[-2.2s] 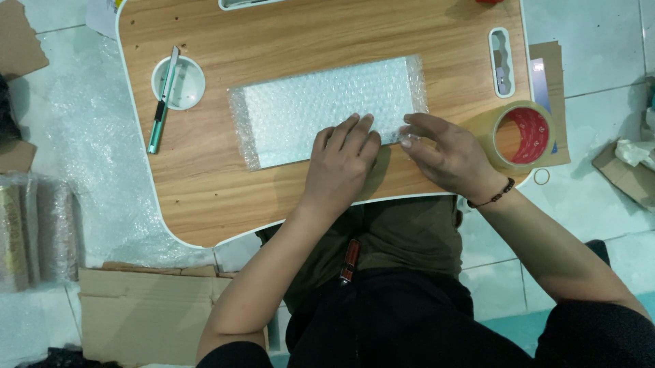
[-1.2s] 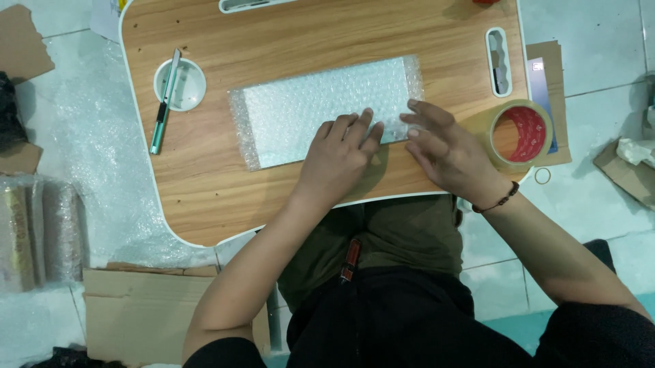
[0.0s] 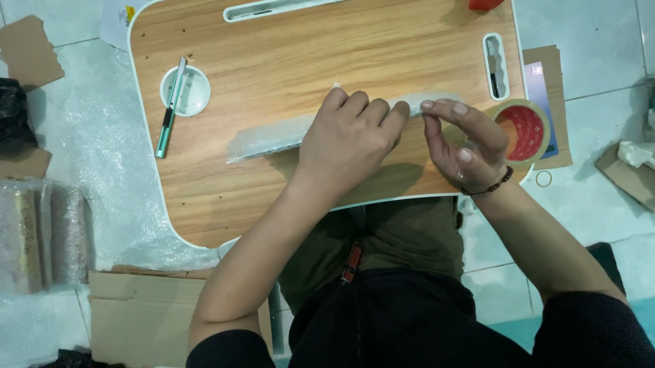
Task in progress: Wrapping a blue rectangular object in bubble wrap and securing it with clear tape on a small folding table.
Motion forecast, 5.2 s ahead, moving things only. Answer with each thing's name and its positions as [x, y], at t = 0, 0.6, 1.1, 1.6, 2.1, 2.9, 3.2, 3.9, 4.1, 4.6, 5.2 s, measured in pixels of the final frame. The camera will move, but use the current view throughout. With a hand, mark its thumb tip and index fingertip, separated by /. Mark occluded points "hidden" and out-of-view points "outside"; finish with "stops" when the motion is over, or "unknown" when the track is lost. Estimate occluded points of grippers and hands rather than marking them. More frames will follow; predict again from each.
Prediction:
blue rectangular object in bubble wrap: [338, 128] [354, 151] [348, 141] [346, 142] [349, 131] [349, 131] [349, 131] [344, 133] [341, 134] stops
left hand: [396, 113]/[398, 105] [397, 161]/[406, 138] [398, 157]/[404, 145] [395, 159]/[401, 148] [385, 165]/[385, 149] [368, 177]/[364, 172] [344, 167]/[361, 170] [341, 193]/[332, 149] [328, 178]/[334, 159] [333, 178]/[331, 163] [334, 180]/[334, 165]
right hand: [426, 114]/[459, 152] [482, 164]/[546, 183] [434, 157]/[496, 100] [423, 160]/[458, 130] [445, 165]/[485, 105] [394, 174]/[421, 108] [387, 185]/[424, 166] [402, 164]/[438, 149] [390, 163]/[414, 144] [369, 173]/[370, 151] [362, 159]/[351, 153]

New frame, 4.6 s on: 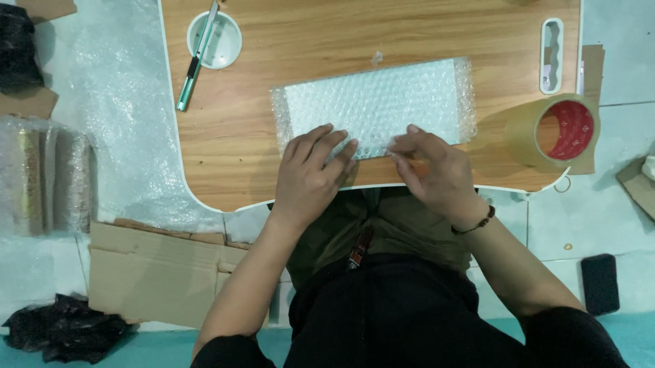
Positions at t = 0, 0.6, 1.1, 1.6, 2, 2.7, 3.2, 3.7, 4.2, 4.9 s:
left hand: [355, 155]/[357, 139] [356, 158]/[359, 142] [355, 158]/[358, 142] [356, 158]/[359, 143] [356, 158]/[359, 143] [355, 157]/[358, 142] [354, 157]/[358, 145] [356, 158]/[357, 147] [364, 156]/[374, 142] [358, 163]/[371, 146]
right hand: [396, 155]/[405, 131] [391, 139]/[384, 131] [393, 143]/[386, 132] [393, 151]/[389, 145] [388, 168]/[382, 164] [392, 151]/[388, 135] [405, 164]/[426, 122] [393, 142]/[403, 91] [395, 143]/[400, 89] [395, 141]/[405, 57]

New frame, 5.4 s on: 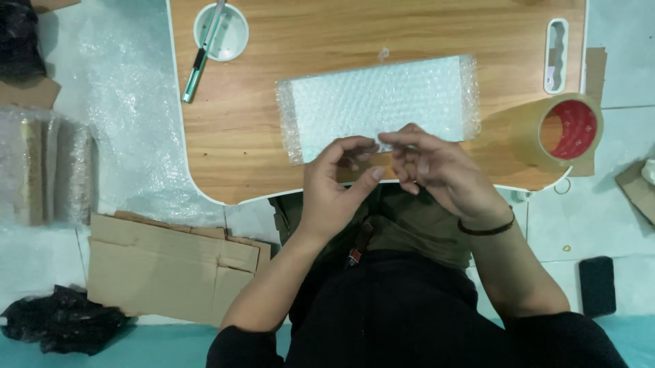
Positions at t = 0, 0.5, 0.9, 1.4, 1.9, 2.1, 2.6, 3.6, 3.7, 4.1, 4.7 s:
blue rectangular object in bubble wrap: [378, 107] [378, 107] [377, 113] [375, 113] [375, 112] [376, 113] [370, 113] stops
left hand: [387, 171]/[373, 147] [344, 178]/[348, 181] [324, 180]/[334, 174] [323, 173]/[328, 161] [321, 172]/[327, 161] [320, 168]/[327, 162] [316, 180]/[324, 169] [294, 191]/[323, 178] [298, 199]/[329, 188] [308, 188]/[302, 144] [312, 162]/[304, 135]
right hand: [418, 170]/[382, 134] [377, 178]/[345, 157] [344, 158]/[336, 135] [340, 157]/[336, 145] [339, 156]/[326, 146] [339, 157]/[327, 145] [322, 167]/[319, 150] [319, 170]/[317, 162] [320, 167]/[317, 162] [319, 169]/[315, 163] [320, 163]/[318, 160]

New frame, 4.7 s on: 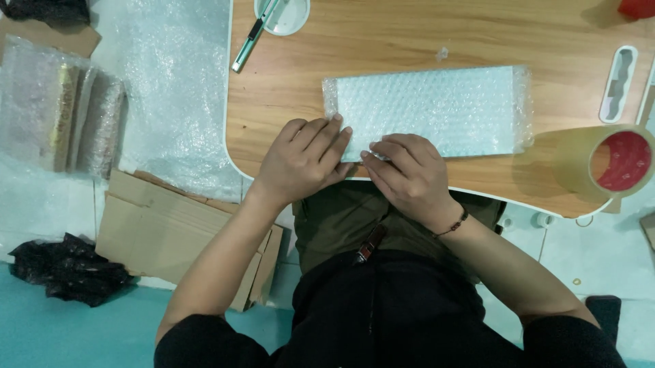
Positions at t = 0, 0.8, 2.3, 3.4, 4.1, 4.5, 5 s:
blue rectangular object in bubble wrap: [428, 113] [442, 87] [425, 114] [440, 88] [428, 126] [433, 130] [424, 129]
left hand: [355, 153]/[353, 125] [360, 126]/[352, 105] [370, 153]/[370, 112] [455, 196]/[457, 133] [456, 203]/[482, 165] [449, 157]/[472, 102] [443, 103]/[417, 50]
right hand: [364, 156]/[363, 152] [374, 126]/[371, 129] [444, 159]/[439, 148] [493, 165]/[509, 145] [517, 172]/[527, 163] [489, 232]/[507, 229] [500, 149]/[518, 123]

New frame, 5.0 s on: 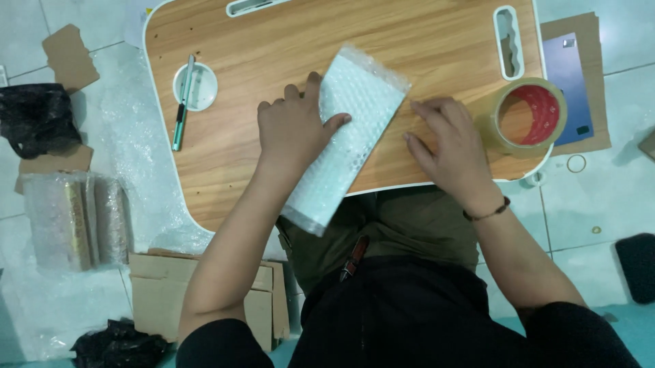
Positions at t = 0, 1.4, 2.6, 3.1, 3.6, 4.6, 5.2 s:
blue rectangular object in bubble wrap: [343, 138] [315, 93] [321, 79] [328, 78] [340, 78] [328, 99] [323, 97]
left hand: [345, 112]/[311, 75] [364, 142]/[356, 95] [338, 172]/[338, 142] [336, 180]/[338, 144] [338, 182]/[340, 143] [347, 179]/[345, 153] [335, 174]/[333, 169]
right hand: [406, 136]/[410, 108] [408, 97]/[399, 77] [375, 138]/[392, 119] [381, 152]/[395, 122] [373, 160]/[398, 130] [353, 167]/[345, 168] [392, 156]/[388, 144]

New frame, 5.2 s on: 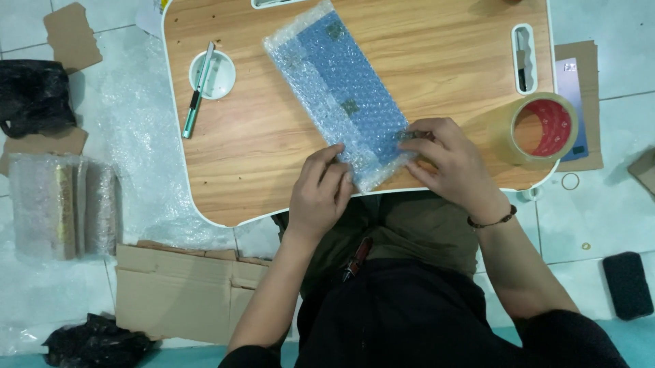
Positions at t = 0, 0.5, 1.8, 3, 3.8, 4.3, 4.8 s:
blue rectangular object in bubble wrap: [341, 96] [347, 91] [360, 94] [369, 90] [364, 85] [353, 74] [374, 66]
left hand: [349, 173]/[347, 167] [356, 172]/[359, 163] [344, 167]/[323, 139] [367, 175]/[351, 173] [351, 156]/[340, 145] [330, 151]/[302, 127] [378, 150]/[390, 148]
right hand: [404, 158]/[401, 146] [406, 154]/[400, 151] [400, 162]/[403, 138] [396, 169]/[399, 159] [393, 160]/[402, 152] [416, 174]/[426, 161] [528, 176]/[559, 143]

